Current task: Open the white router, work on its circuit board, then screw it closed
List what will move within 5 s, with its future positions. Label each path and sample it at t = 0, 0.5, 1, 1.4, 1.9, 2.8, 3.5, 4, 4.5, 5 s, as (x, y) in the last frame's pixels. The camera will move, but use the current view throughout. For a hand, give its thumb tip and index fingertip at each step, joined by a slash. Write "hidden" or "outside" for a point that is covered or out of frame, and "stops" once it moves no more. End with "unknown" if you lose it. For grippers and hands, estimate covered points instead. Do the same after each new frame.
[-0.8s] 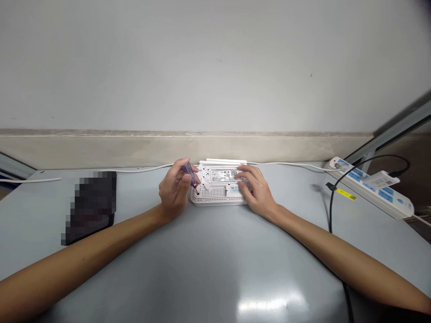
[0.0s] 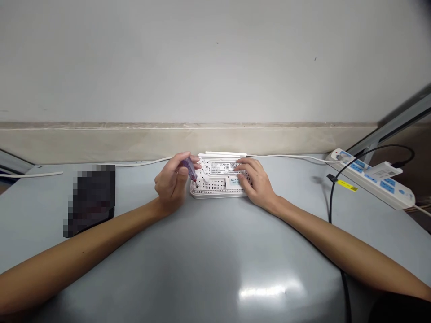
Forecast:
purple-handled screwdriver: (192, 170) (193, 169) (193, 170) (192, 166) (193, 166) (188, 157) (212, 154) (201, 146) (179, 128) (188, 137)
small dark screw: hidden hidden hidden hidden hidden (202, 183) (225, 182) (229, 181) hidden hidden
left hand: (185, 171)/(188, 153) (190, 172)/(190, 155) (191, 172)/(189, 155) (195, 171)/(189, 153) (198, 171)/(190, 154) (196, 155)/(180, 133) (218, 150)/(205, 128) (204, 145)/(188, 120) (187, 131)/(170, 102) (194, 143)/(185, 116)
right hand: (241, 173)/(235, 171) (241, 174)/(235, 172) (241, 174)/(234, 171) (241, 174)/(234, 171) (241, 173)/(234, 171) (238, 175)/(232, 172) (225, 185)/(224, 194) (231, 179)/(233, 184) (261, 167)/(257, 176) (263, 170)/(257, 176)

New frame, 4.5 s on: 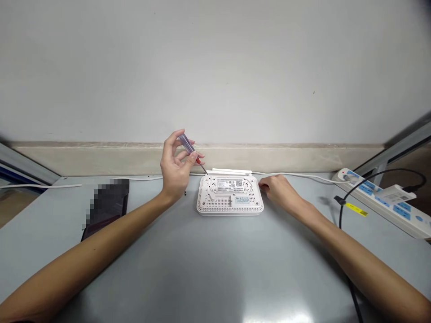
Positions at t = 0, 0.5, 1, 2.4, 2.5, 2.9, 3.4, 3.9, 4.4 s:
purple-handled screwdriver: (193, 153) (200, 159) (201, 160) (206, 169) stops
left hand: (199, 154)/(186, 131) (204, 164)/(198, 142) (205, 164)/(200, 143) (204, 168)/(209, 157) (205, 168)/(210, 158) (209, 170)/(212, 157) (210, 170)/(212, 158) (208, 168)/(210, 155) (208, 167)/(209, 154)
right hand: (267, 186)/(263, 195) (269, 189)/(263, 195) (255, 186)/(248, 184) (252, 195)/(241, 193) stops

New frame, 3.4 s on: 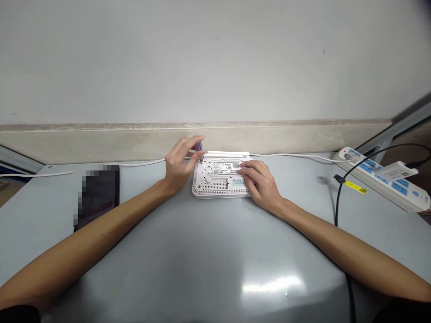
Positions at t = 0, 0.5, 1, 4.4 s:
right hand: (247, 177)/(237, 175) (248, 176)/(237, 175) (247, 176)/(237, 174) (271, 157)/(262, 141)

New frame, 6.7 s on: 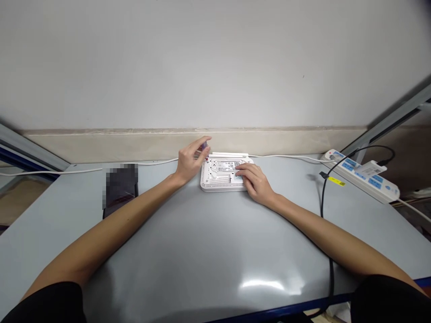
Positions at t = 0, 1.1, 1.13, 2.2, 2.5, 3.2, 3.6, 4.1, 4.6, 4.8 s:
right hand: (245, 177)/(236, 177) (246, 178)/(236, 177) (245, 178)/(236, 177) (238, 185)/(232, 177) stops

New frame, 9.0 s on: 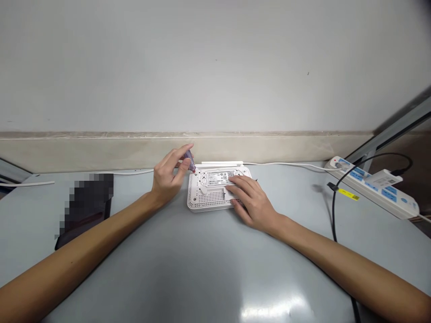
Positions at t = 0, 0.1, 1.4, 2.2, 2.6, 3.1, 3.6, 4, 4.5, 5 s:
purple-handled screwdriver: (191, 161) (191, 161) (191, 164) (190, 163) (190, 163) (190, 163) (191, 164) (190, 162) (187, 158) (176, 162)
small dark screw: hidden hidden hidden hidden hidden hidden hidden hidden (194, 173) (177, 188)
left hand: (189, 162)/(194, 146) (189, 163)/(194, 147) (193, 166)/(192, 150) (189, 164)/(192, 150) (188, 164)/(191, 149) (189, 164)/(192, 148) (191, 165)/(192, 149) (195, 166)/(194, 148) (193, 163)/(187, 142) (187, 155)/(184, 140)

